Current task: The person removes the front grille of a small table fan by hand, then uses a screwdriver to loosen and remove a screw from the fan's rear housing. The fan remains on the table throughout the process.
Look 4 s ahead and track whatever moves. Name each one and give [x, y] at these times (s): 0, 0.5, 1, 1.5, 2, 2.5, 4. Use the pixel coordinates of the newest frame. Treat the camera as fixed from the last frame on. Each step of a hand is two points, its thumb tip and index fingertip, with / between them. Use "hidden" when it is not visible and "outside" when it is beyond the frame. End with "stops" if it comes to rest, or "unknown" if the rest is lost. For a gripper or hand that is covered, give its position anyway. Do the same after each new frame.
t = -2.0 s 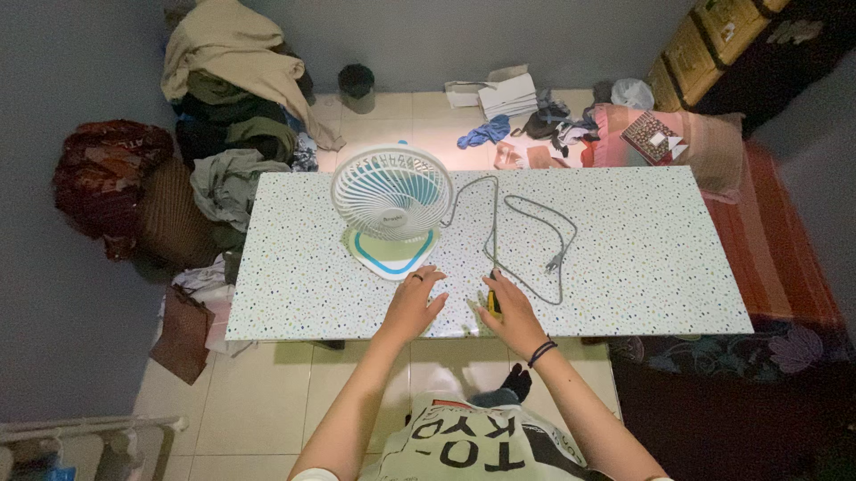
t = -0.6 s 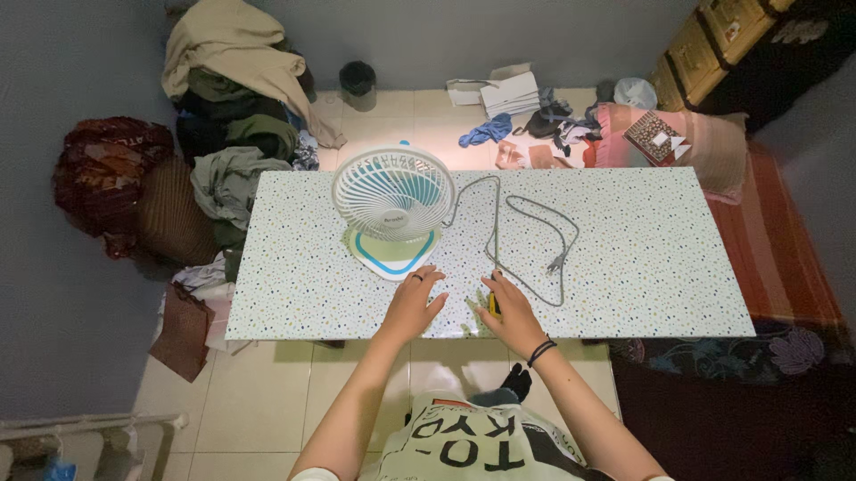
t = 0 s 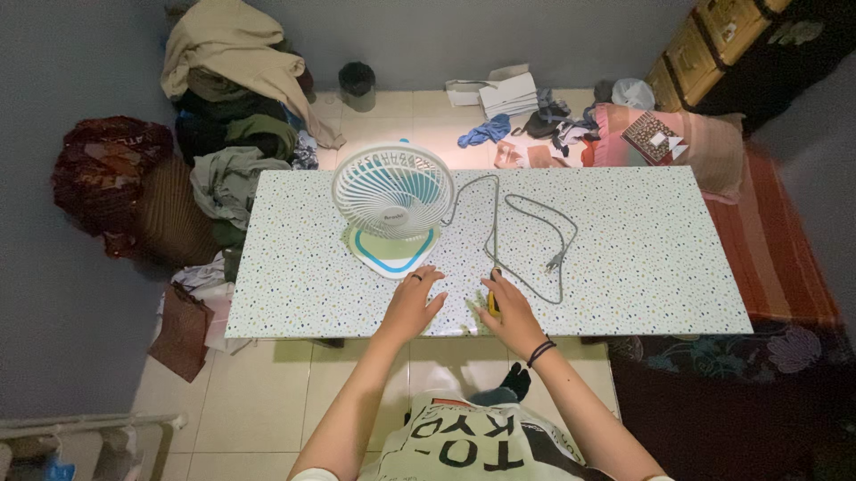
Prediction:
white and blue table fan: [392, 208] [392, 208] [392, 208] [392, 208] [392, 208] [392, 208] [405, 181]
round white front fan grille: [392, 196] [392, 196] [392, 196] [392, 196] [392, 196] [392, 196] [407, 170]
left hand: [444, 296]/[441, 277] [441, 297]/[437, 275] [427, 304]/[424, 283] [413, 298]/[407, 277] [413, 239]/[411, 217] [416, 165]/[410, 144] [399, 122]/[389, 124]
right hand: [479, 311]/[485, 280] [478, 312]/[484, 280] [465, 320]/[468, 285] [447, 315]/[448, 283] [457, 242]/[460, 211] [460, 171]/[466, 142] [461, 158]/[463, 192]

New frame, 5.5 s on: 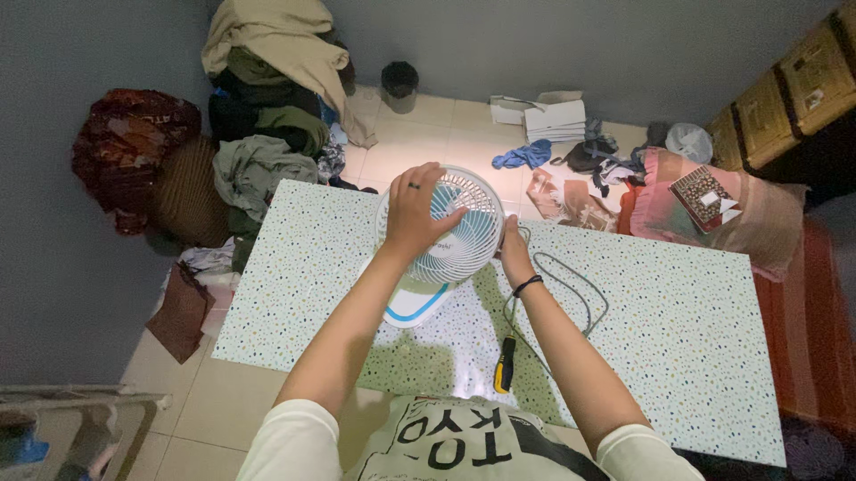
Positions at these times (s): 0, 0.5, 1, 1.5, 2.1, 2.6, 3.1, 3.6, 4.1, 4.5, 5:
white and blue table fan: [435, 243] [432, 247] [409, 254] [413, 256] [412, 257] [412, 261] [413, 260] [414, 259] [413, 257] stops
round white front fan grille: [443, 230] [440, 232] [423, 243] [428, 244] [427, 246] [427, 250] [428, 248] [427, 247] stops
left hand: [462, 211]/[442, 172] [403, 189]/[397, 172] [412, 189]/[412, 180] [415, 190]/[415, 185] [413, 191]/[412, 188] [411, 194]/[411, 192] [410, 191]/[411, 191] stops
right hand: [515, 217]/[485, 224] [455, 201]/[478, 164] [429, 204]/[439, 192] [422, 219]/[436, 195] [429, 204]/[441, 203] [433, 203]/[444, 204] [437, 201]/[448, 203] [437, 201]/[446, 202] [438, 200]/[448, 203] [435, 201]/[448, 205] [441, 203]/[446, 196]

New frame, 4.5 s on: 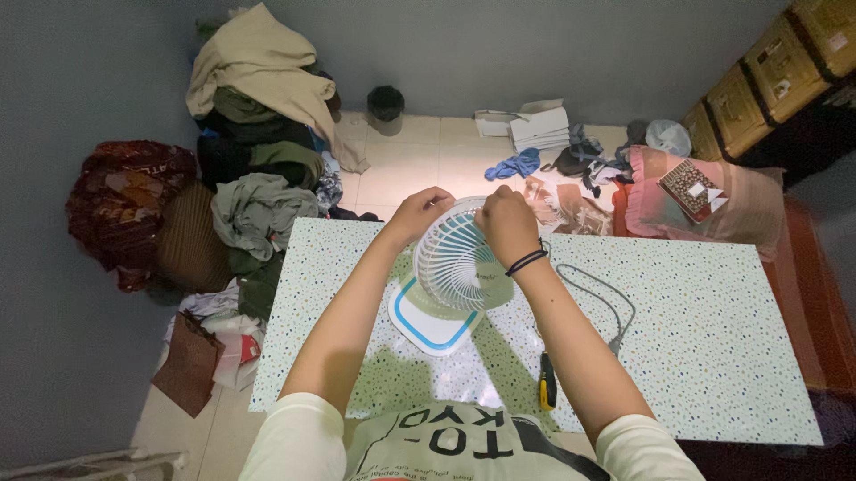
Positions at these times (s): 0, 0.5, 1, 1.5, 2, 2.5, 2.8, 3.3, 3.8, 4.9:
white and blue table fan: [464, 271] [462, 269] [465, 268] [464, 262] [469, 262] [473, 258] stops
round white front fan grille: [473, 258] [473, 255] [475, 255] [470, 249] [474, 248] [476, 245] stops
left hand: [450, 204]/[452, 203] [447, 201]/[448, 200] [474, 200]/[472, 193] [541, 251]/[537, 225] [539, 255]/[536, 225] [541, 253]/[538, 228] [542, 251]/[541, 228] [543, 251]/[540, 228] [541, 250]/[541, 227] [545, 252]/[551, 226]
right hand: [479, 214]/[491, 216] [493, 215]/[496, 208] [547, 228]/[545, 222] [537, 248]/[533, 242] [542, 250]/[537, 242] [536, 234]/[532, 236] stops

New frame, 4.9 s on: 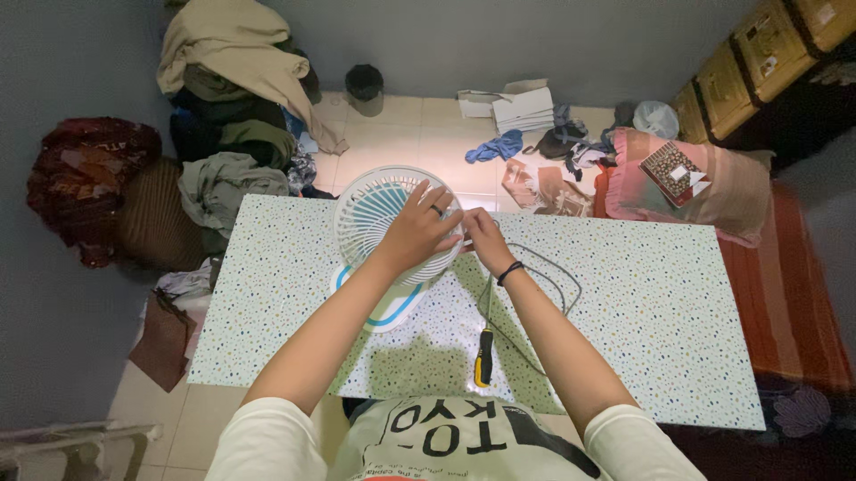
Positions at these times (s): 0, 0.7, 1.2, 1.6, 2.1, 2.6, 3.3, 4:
white and blue table fan: [395, 243] [389, 253] [372, 253] [358, 255] [352, 265] stops
round white front fan grille: [400, 228] [408, 237] [406, 235] [399, 237] [401, 246] stops
left hand: [455, 239]/[458, 213] [358, 219]/[353, 200] [346, 253]/[341, 233] [341, 259]/[342, 240] [351, 257]/[350, 244] [352, 258]/[351, 247] [351, 259]/[352, 249] [357, 265]/[351, 250]
right hand: [466, 217]/[462, 220] [431, 221]/[441, 201] [399, 230]/[404, 214] [376, 235]/[385, 210] [362, 231]/[370, 215] [355, 244]/[357, 229] [354, 254]/[358, 240] [365, 238]/[370, 230]

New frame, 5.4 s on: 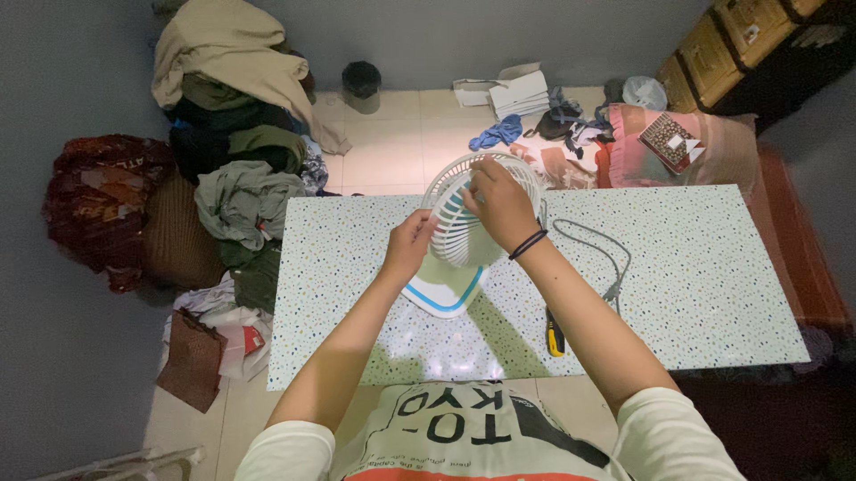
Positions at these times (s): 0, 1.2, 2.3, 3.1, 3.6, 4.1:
white and blue table fan: [476, 228] [499, 215] stops
round white front fan grille: [484, 214] [505, 238] [457, 310] [354, 291] [340, 258] [335, 255]
left hand: [436, 221]/[439, 218] [450, 239]/[449, 234] [374, 321]/[375, 323] [335, 306]/[329, 307] [345, 284]/[349, 300] [336, 267]/[329, 273]
right hand: [464, 192]/[475, 191] [547, 238]/[539, 230] [468, 303]/[462, 268] [435, 298]/[431, 285] [432, 291]/[432, 280] [452, 291]/[450, 286]

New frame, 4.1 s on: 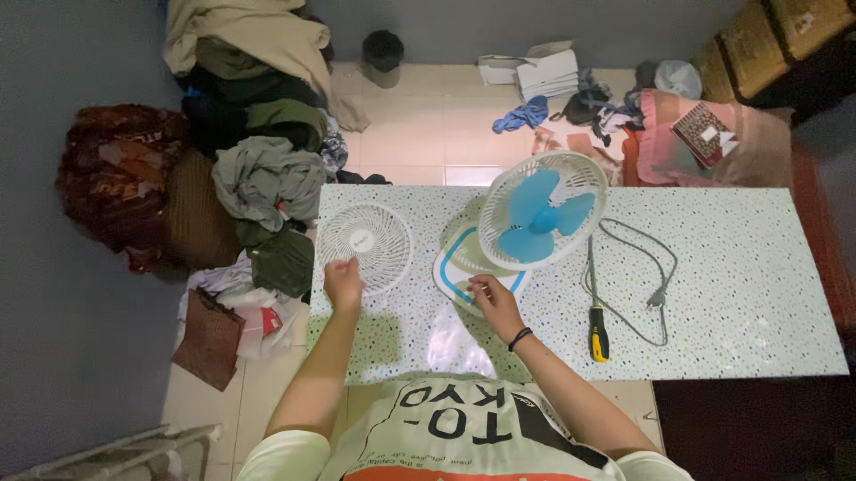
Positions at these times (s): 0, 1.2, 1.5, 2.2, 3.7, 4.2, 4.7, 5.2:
white and blue table fan: [528, 228] [523, 235] [516, 237] [511, 245] stops
left hand: [355, 257]/[348, 262] [483, 205]/[478, 190] [485, 217]/[479, 196] [499, 225]/[483, 194] [520, 249]/[498, 209] [483, 272]/[492, 218] [479, 280]/[491, 220] [481, 278]/[491, 225]
right hand: [475, 287]/[472, 281] [514, 229]/[545, 204] [513, 221]/[542, 208] [505, 231]/[529, 211] [520, 241]/[533, 218] [520, 241]/[527, 218] [519, 249]/[533, 225] [516, 258]/[513, 224]

